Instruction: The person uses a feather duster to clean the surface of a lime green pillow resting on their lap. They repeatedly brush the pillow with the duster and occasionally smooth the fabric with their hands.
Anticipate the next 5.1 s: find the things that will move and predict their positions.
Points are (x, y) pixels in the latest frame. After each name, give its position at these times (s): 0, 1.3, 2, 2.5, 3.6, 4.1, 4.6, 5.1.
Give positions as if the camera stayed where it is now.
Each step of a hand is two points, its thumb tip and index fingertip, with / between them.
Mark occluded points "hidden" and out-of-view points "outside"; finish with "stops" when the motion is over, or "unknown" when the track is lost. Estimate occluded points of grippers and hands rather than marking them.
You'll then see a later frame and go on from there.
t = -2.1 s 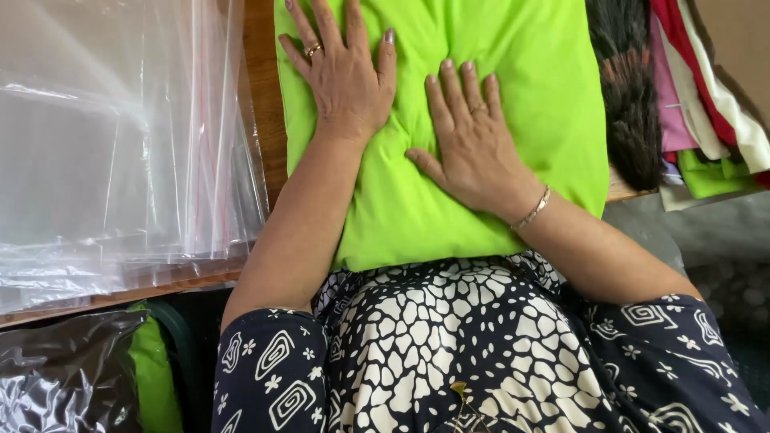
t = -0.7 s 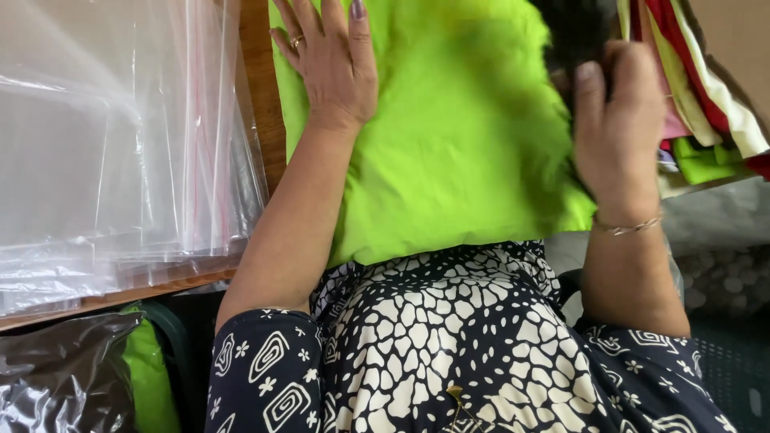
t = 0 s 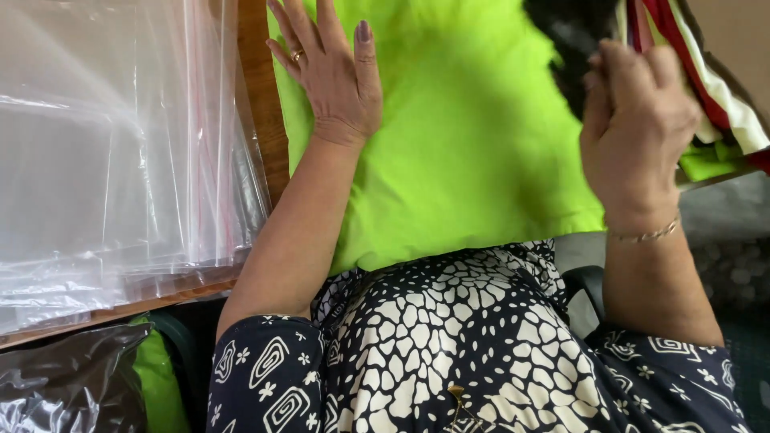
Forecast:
lime green pillow: (439, 114) (444, 105) (449, 110) (442, 108) (441, 111) (434, 122) (404, 132) (434, 127)
dark feather duster: (584, 54) (597, 62) (438, 65) (595, 40) (577, 84) (589, 103) (527, 133) (459, 107)
left hand: (359, 29)/outside (426, 80)/(419, 28) (387, 37)/outside (399, 39)/outside (440, 69)/(388, 16) (481, 143)/(412, 84) (437, 115)/(368, 51) (446, 148)/(408, 63)
right hand: (600, 61)/(604, 44) (604, 70)/(613, 41) (476, 117)/(462, 98) (595, 67)/(596, 65) (586, 114)/(584, 104) (592, 141)/(604, 141) (537, 174)/(537, 150) (514, 149)/(487, 100)

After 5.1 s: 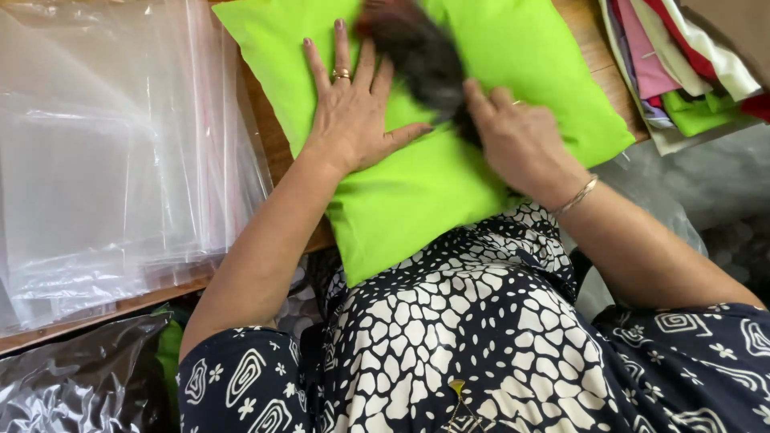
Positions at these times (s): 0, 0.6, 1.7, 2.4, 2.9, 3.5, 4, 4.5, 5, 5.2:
lime green pillow: (421, 108) (437, 95) (432, 96) (439, 101) (418, 101) (434, 97) (434, 97) (431, 94) (461, 93) (454, 94)
dark feather duster: (443, 87) (370, 124) (551, 27) (352, 83) outside outside (583, 21) (488, 76) (458, 104) (549, 38)
left hand: (433, 126)/(391, 51) (402, 106)/(420, 40) (416, 76)/(347, 19) (438, 129)/(447, 70) (406, 84)/(341, 11) (415, 85)/(364, 10) (416, 93)/(379, 22) (407, 88)/(357, 10) (442, 121)/(406, 48) (437, 113)/(400, 37)
right hand: (502, 123)/(471, 79) (410, 137)/(382, 107) (568, 9)/outside (418, 96)/(365, 71) outside (591, 13)/outside (613, 43)/(608, 18) (531, 97)/(514, 77) (500, 123)/(482, 105) (577, 79)/(572, 56)

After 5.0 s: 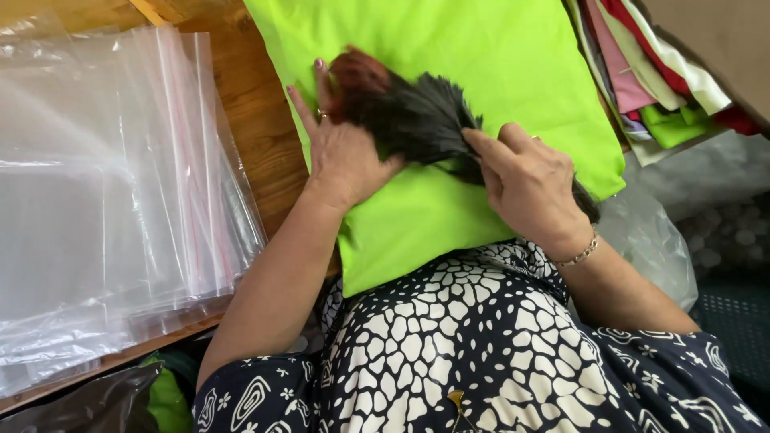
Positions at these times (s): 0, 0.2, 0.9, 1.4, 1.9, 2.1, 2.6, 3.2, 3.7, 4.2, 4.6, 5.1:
lime green pillow: (445, 120) (438, 122) (428, 110) (427, 106) (416, 110) (428, 121) (428, 113) (428, 107) (404, 112) (387, 105) (395, 99) (399, 102)
dark feather duster: (443, 132) (527, 62) (552, 52) (516, 95) (470, 159) (488, 110) (532, 20) (535, 18) (478, 34) (435, 61) (519, 7) (549, 16)
left hand: (428, 150)/(387, 78) (423, 143)/(380, 67) (402, 151)/(364, 78) (427, 108)/(382, 69) (435, 86)/(383, 29) (435, 96)/(428, 102) (435, 94)/(393, 42) (428, 89)/(383, 45) (289, 68)/(266, 18) (403, 82)/(373, 56) (410, 83)/(374, 33) (409, 84)/(374, 34)
right hand: (486, 150)/(467, 133) (556, 100)/(550, 78) (556, 94)/(576, 66) (519, 149)/(529, 154) (527, 188)/(520, 164) (547, 141)/(544, 95) (559, 26)/(542, 9) (569, 38)/(558, 12) (488, 80)/(506, 31) (495, 83)/(463, 57) (547, 42)/outside (581, 52)/(576, 29)

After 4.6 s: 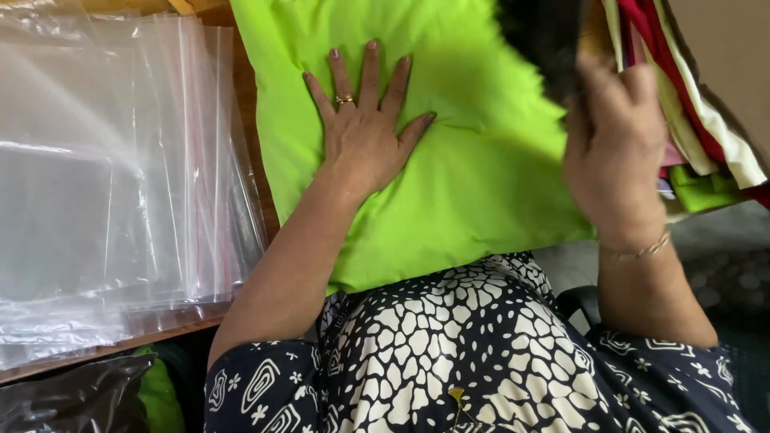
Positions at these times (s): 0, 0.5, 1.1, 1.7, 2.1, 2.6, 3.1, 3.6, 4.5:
lime green pillow: (415, 126) (418, 131) (419, 127) (459, 151) (461, 153) (458, 150) (460, 145) (457, 149) (435, 155)
dark feather duster: (556, 54) (586, 58) (589, 51) (501, 70) (457, 148) (473, 94) (554, 83) (561, 102) (542, 100)
left hand: (432, 114)/(402, 56) (431, 116)/(402, 57) (433, 116)/(402, 57) (466, 141)/(448, 76) (448, 181)/(393, 70) (458, 129)/(416, 88) (453, 126)/(421, 69) (435, 125)/(400, 70) (458, 194)/(393, 126)
right hand: (580, 95)/(584, 52) (613, 101)/(611, 76) (606, 79)/(623, 58) (545, 79)/(520, 60) (493, 164)/(463, 149) (522, 114)/(501, 88) (581, 114)/(586, 83) (601, 130)/(591, 105) (545, 150)/(566, 99)

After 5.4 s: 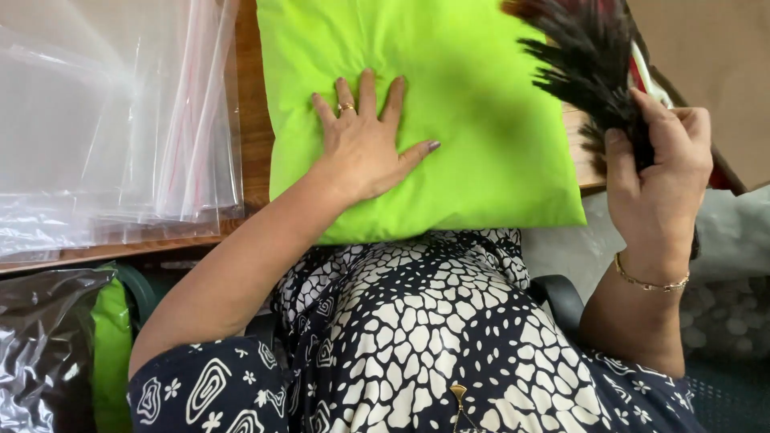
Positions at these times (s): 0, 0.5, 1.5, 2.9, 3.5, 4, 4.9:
lime green pillow: (419, 102) (414, 104) (412, 107) (387, 88) (395, 88) (410, 108) (408, 123)
dark feather duster: (602, 90) (530, 94) (419, 86) (436, 67) (440, 87) (475, 63) (473, 52)
left hand: (437, 139)/(399, 76) (401, 103)/(370, 49) (402, 106)/(393, 87) (401, 78)/outside (394, 92)/(387, 46) (411, 123)/(399, 71) (380, 69)/(360, 58)
right hand: (620, 133)/(636, 88) (573, 123)/(549, 98) (472, 104)/(438, 73) (504, 123)/(468, 76) (495, 115)/(470, 81) (518, 90)/(508, 61) (508, 74)/(489, 48)

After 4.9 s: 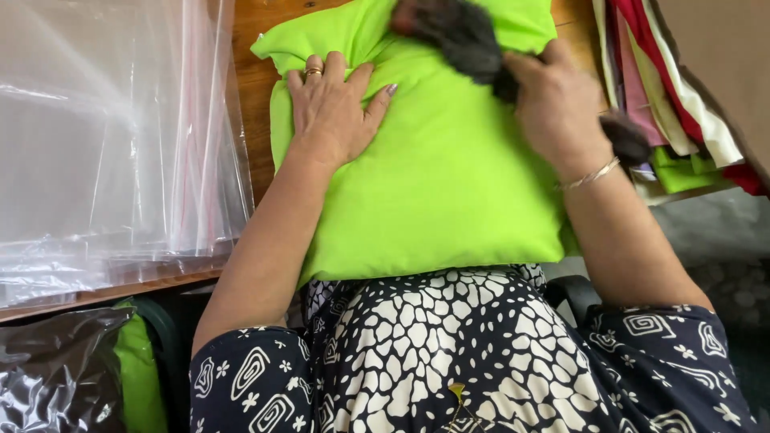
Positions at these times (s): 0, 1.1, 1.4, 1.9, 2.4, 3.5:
lime green pillow: (421, 138) (428, 145) (442, 109) (453, 127) (480, 122) (399, 143)
dark feather duster: (487, 60) (523, 98) (498, 11) (485, 20) (463, 55) (582, 16)
left hand: (391, 87)/(367, 71) (368, 99)/(337, 105) (366, 91)/(353, 117) (461, 127)/(431, 55) (454, 117)/(407, 68) (446, 105)/(417, 49)
right hand: (525, 82)/(504, 55) (539, 156)/(555, 103) (562, 51)/(546, 22) (525, 39)/outside (487, 100)/(465, 63) (611, 35)/outside

